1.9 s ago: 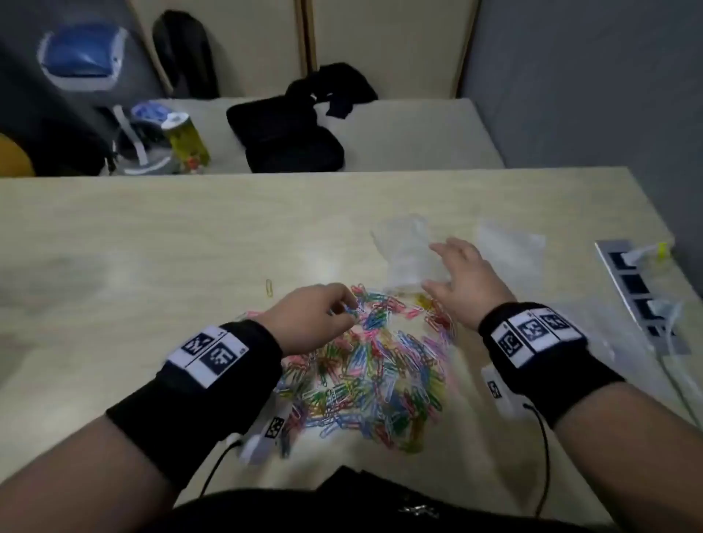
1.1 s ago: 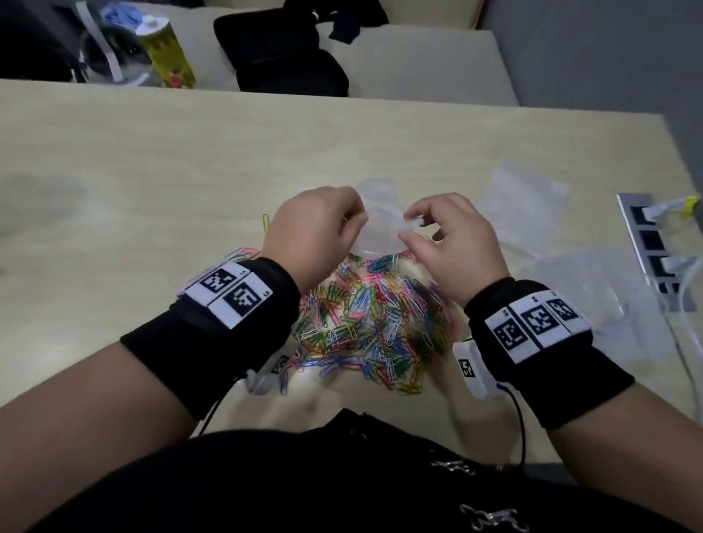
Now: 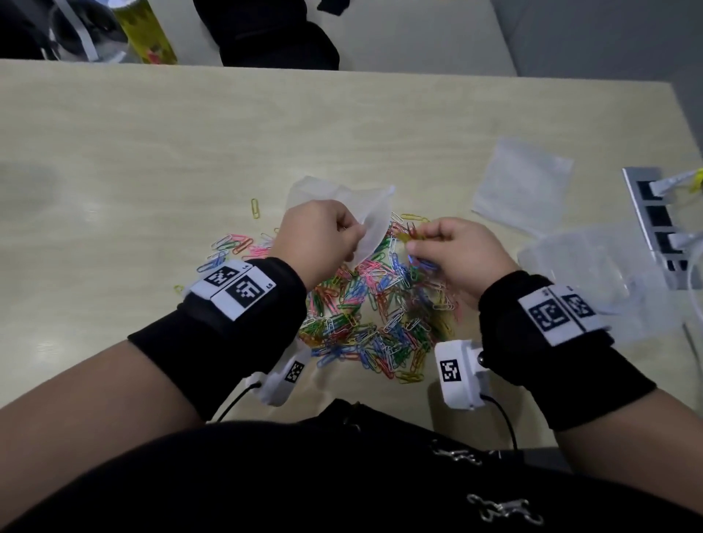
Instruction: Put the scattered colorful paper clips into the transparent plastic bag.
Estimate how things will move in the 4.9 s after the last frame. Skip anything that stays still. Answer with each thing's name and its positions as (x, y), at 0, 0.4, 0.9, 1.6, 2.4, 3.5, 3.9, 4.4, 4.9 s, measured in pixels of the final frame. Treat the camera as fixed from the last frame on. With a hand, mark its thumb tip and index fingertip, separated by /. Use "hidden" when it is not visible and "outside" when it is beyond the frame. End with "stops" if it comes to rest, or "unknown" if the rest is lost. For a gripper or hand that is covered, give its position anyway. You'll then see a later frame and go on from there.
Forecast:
bunch of colorful paper clips: (406, 236) (385, 235) hidden hidden hidden hidden hidden hidden hidden
bunch of colorful paper clips: hidden hidden hidden (421, 266) (393, 227) hidden hidden hidden hidden
bunch of colorful paper clips: hidden hidden hidden hidden hidden (418, 255) (389, 239) hidden hidden
left hand: (361, 221)/(354, 239) (371, 236)/(369, 254) (359, 228)/(354, 249) (363, 229)/(354, 249) (368, 233)/(364, 252) (358, 230)/(356, 246) (370, 237)/(368, 251) (358, 226)/(354, 242) (360, 235)/(360, 244)
right hand: (403, 247)/(409, 236) (386, 242)/(383, 233) (401, 305)/(453, 273) (410, 272)/(423, 269) (407, 219)/(395, 206) (407, 241)/(410, 236) (393, 224)/(385, 225) (394, 293)/(444, 271) (415, 279)/(417, 263)

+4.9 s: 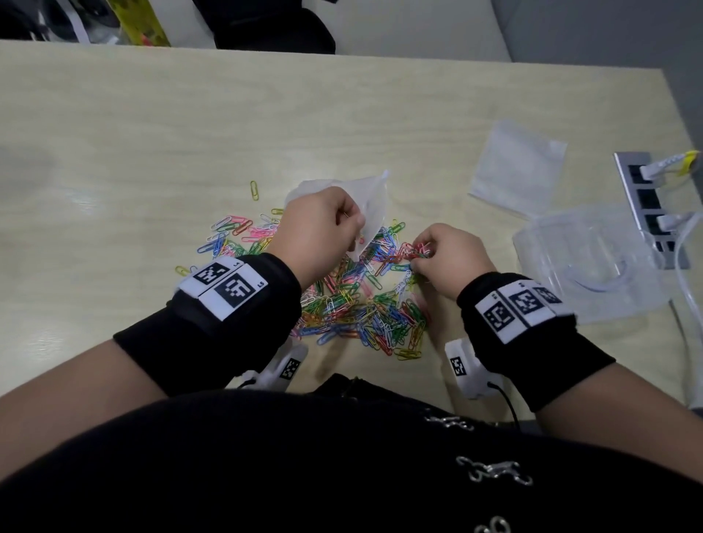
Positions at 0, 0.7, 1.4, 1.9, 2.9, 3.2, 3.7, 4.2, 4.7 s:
translucent plastic bag: (351, 200) (353, 203) (342, 181) (344, 189) (348, 200) (348, 199) (348, 195) (349, 198) (353, 201)
bunch of colorful paper clips: (418, 251) (389, 219) hidden hidden hidden hidden hidden hidden hidden
bunch of colorful paper clips: hidden hidden hidden (398, 252) (375, 203) hidden hidden hidden hidden
bunch of colorful paper clips: hidden hidden hidden hidden hidden hidden (400, 272) (395, 204) hidden
left hand: (359, 212)/(359, 221) (378, 224)/(373, 231) (332, 171)/(326, 191) (345, 193)/(341, 206) (360, 219)/(359, 227) (349, 212)/(349, 220) (353, 205)/(350, 219) (364, 217)/(363, 229) (361, 213)/(362, 227)
right hand: (412, 259)/(414, 244) (380, 228)/(382, 227) (341, 271)/(362, 213) (397, 254)/(394, 246) (391, 205)/(379, 183) (391, 281)/(421, 261) (397, 281)/(400, 264) (388, 209)/(398, 203) (408, 200)/(391, 181)

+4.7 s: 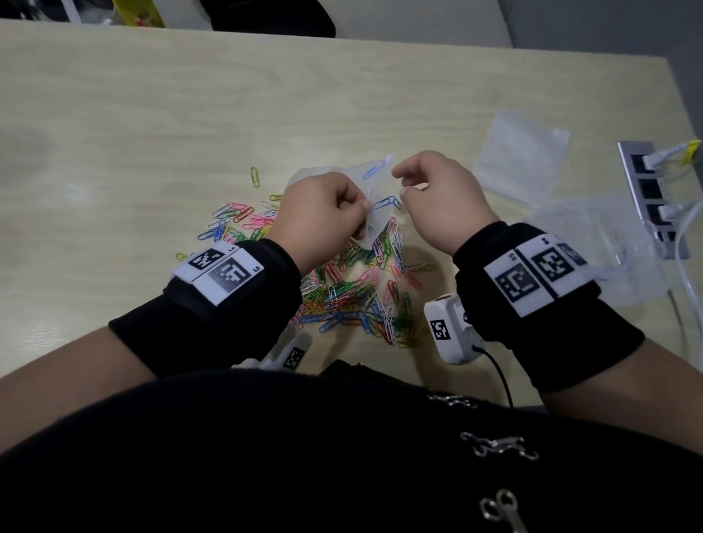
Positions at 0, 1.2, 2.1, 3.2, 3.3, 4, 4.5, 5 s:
translucent plastic bag: (357, 187) (354, 194) (363, 202) (350, 181) stops
bunch of colorful paper clips: hidden hidden hidden (387, 255) (398, 243) (372, 200) hidden hidden
left hand: (365, 199)/(365, 213) (370, 209)/(369, 220) (362, 213)/(362, 222) (340, 186)/(339, 202) (343, 188)/(343, 204) (353, 194)/(353, 208) (344, 185)/(343, 201) (339, 194)/(346, 186)
right hand: (412, 187)/(395, 167) (389, 185)/(381, 183) (412, 178)/(412, 183) (392, 252)/(384, 247) (390, 248)/(390, 244) (388, 193)/(373, 175) (365, 320)/(403, 270) (388, 265)/(385, 262)

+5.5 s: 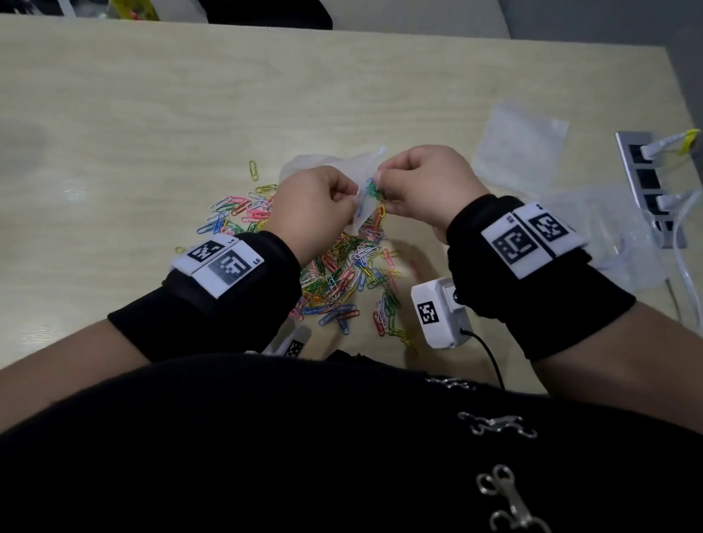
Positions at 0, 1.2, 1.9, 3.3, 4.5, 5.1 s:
left hand: (353, 194)/(358, 193) (344, 189)/(351, 188) (336, 179)/(337, 184) (335, 176)/(341, 180) (349, 190)/(350, 197) (342, 195)/(348, 201)
right hand: (374, 179)/(375, 178) (387, 176)/(362, 163) (369, 267)/(363, 255) (385, 147)/(368, 137) (372, 189)/(371, 180) (386, 277)/(419, 239)

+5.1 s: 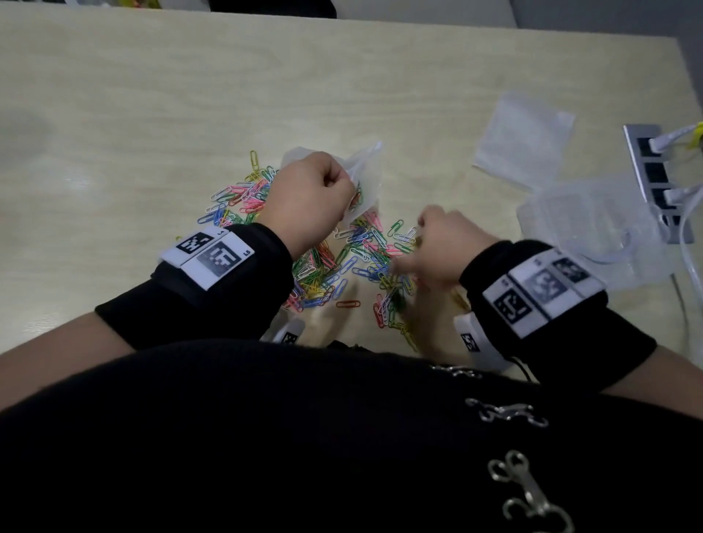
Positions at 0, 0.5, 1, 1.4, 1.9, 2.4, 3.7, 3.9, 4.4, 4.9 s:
translucent plastic bag: (354, 174) (357, 175) (357, 174) (358, 182) (359, 182) (356, 181) (346, 174) (327, 156) (336, 164) (351, 179)
bunch of colorful paper clips: hidden (388, 249) (407, 207) (369, 191) hidden hidden hidden hidden hidden hidden
bunch of colorful paper clips: hidden hidden hidden hidden hidden hidden hidden hidden (370, 235) (378, 175)
left hand: (343, 184)/(348, 191) (346, 181)/(349, 192) (347, 186)/(353, 194) (351, 188)/(355, 197) (344, 186)/(349, 194) (340, 187)/(344, 194) (324, 165)/(330, 176) (300, 140)/(306, 148) (321, 159)/(325, 164) (351, 184)/(352, 190)
right hand: (386, 268)/(420, 231) (374, 283)/(387, 240) (395, 221)/(396, 209) (382, 182)/(374, 161) (452, 310)/(462, 278) (352, 260)/(384, 208) (397, 160)/(378, 150) (329, 247)/(342, 198) (387, 234)/(374, 228) (370, 188)/(372, 172)

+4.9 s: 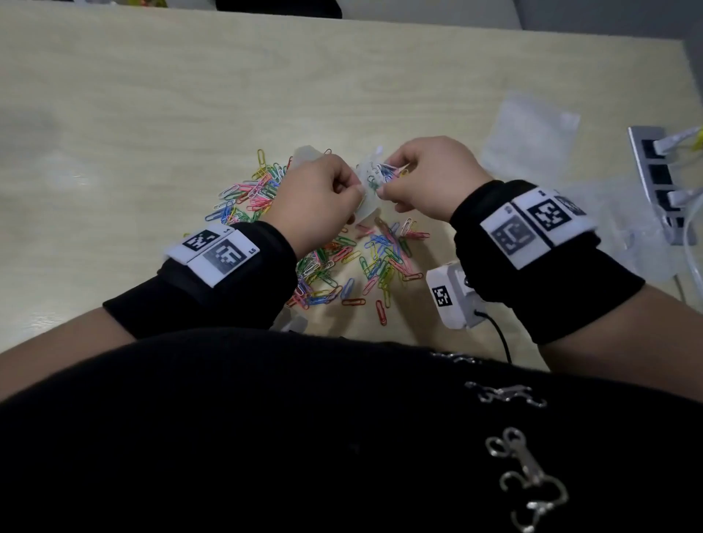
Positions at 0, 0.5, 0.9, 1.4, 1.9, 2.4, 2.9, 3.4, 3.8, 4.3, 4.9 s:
translucent plastic bag: (359, 178) (357, 179) (356, 178) (357, 178) (350, 172) (313, 128) (342, 166) (348, 176) stops
bunch of colorful paper clips: hidden hidden (379, 240) (397, 176) (352, 179) hidden hidden hidden hidden hidden hidden
bunch of colorful paper clips: hidden hidden hidden hidden hidden hidden (377, 229) (363, 176) (362, 169) hidden hidden
left hand: (359, 183)/(360, 189) (343, 171)/(349, 179) (345, 169)/(347, 178) (347, 175)/(350, 184) (330, 164)/(336, 171) (283, 100)/(288, 103) (329, 150)/(329, 158) (347, 176)/(349, 183) (337, 169)/(338, 180) (330, 165)/(332, 177) (336, 166)/(336, 176)
right hand: (377, 187)/(379, 172) (380, 252)/(422, 221) (387, 241)/(381, 236) (392, 178)/(399, 172) (377, 141)/(361, 130) (316, 285)/(301, 227) (374, 231)/(366, 226) (352, 172)/(353, 168) (380, 168)/(364, 148) (366, 292)/(405, 242) (381, 251)/(374, 241)

